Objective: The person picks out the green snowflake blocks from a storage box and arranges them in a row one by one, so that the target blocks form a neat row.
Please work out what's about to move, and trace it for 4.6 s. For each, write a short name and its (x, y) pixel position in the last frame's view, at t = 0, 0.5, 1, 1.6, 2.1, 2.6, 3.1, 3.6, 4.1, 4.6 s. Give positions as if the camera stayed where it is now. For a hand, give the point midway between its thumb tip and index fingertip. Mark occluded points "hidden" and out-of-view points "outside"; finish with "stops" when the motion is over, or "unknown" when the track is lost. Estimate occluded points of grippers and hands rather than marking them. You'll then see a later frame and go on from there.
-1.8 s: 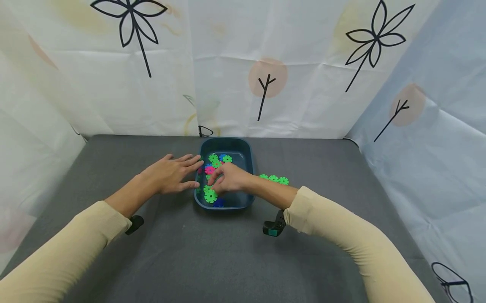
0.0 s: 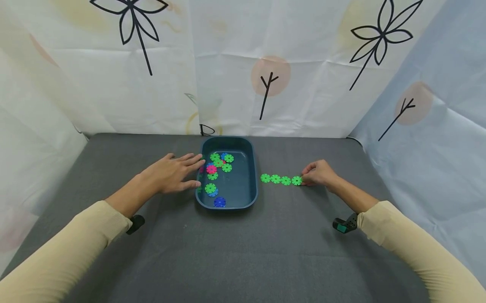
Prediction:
light blue snowflake block: (213, 193) (213, 193) (213, 193) (213, 193) (213, 193) (207, 195) (203, 197) stops
right hand: (302, 178) (301, 165) (268, 148) (227, 167) (214, 175) (207, 175) (203, 177) (200, 183) (205, 182) (219, 178)

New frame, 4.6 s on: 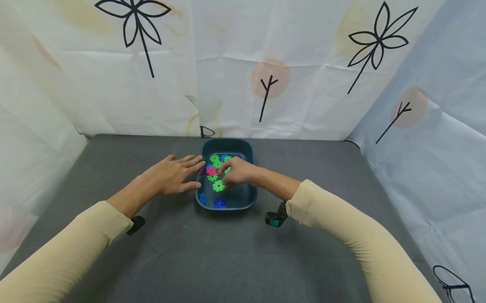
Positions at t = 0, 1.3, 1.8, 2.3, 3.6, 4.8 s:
green snowflake block: (219, 186) (296, 177) (305, 182) stops
right hand: (219, 179) (300, 172) (309, 180) (310, 182) (248, 144) (212, 166)

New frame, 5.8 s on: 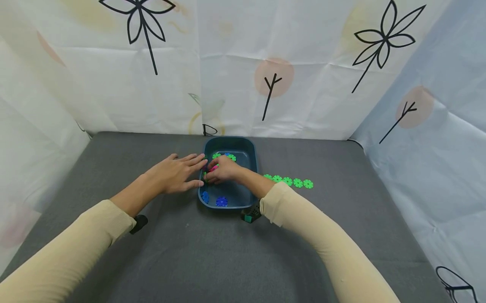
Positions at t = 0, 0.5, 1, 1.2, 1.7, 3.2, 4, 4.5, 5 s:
green snowflake block: (206, 176) (206, 176) (205, 178) (206, 179) (210, 180) (304, 178) (320, 183) stops
right hand: (204, 173) (203, 174) (203, 175) (205, 174) (210, 176) (307, 171) (324, 179) (323, 180) (322, 165)

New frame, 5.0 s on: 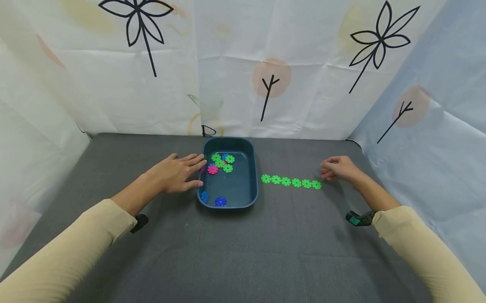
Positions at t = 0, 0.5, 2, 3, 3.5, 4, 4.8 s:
green snowflake block: (228, 168) (228, 168) (228, 168) (210, 172) (205, 174) (203, 177) (207, 179)
right hand: (320, 165) (291, 144) (228, 157) (212, 162) (205, 168) (204, 170) (208, 172)

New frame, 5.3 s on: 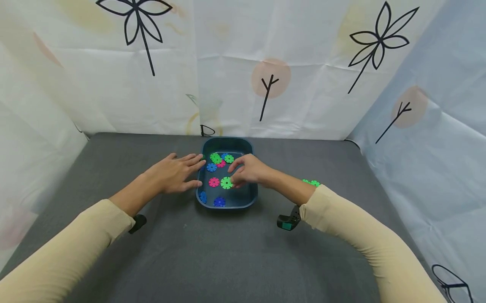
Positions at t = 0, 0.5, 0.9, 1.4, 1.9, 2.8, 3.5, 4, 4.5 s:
green snowflake block: (226, 183) (268, 173) (300, 177) (323, 180) (326, 184) stops
right hand: (228, 177) (272, 169) (304, 173) (327, 178) (330, 184) (328, 167) (273, 138) (243, 140) (231, 147)

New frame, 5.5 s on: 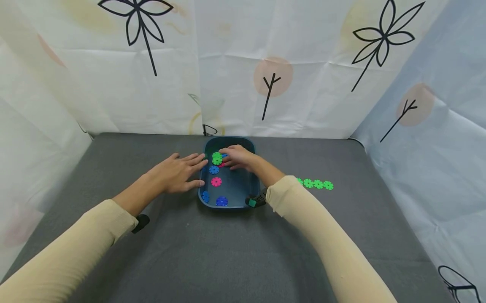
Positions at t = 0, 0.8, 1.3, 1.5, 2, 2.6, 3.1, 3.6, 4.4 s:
green snowflake block: hidden (211, 165) (207, 170) (208, 168) (208, 169) (219, 164) (252, 168) (294, 166) (332, 181)
light blue snowflake block: (214, 169) (214, 174) (214, 180) stops
right hand: (220, 152) (213, 154) (208, 164) (208, 166) (207, 167) (222, 160) (255, 163) (298, 164) (336, 178)

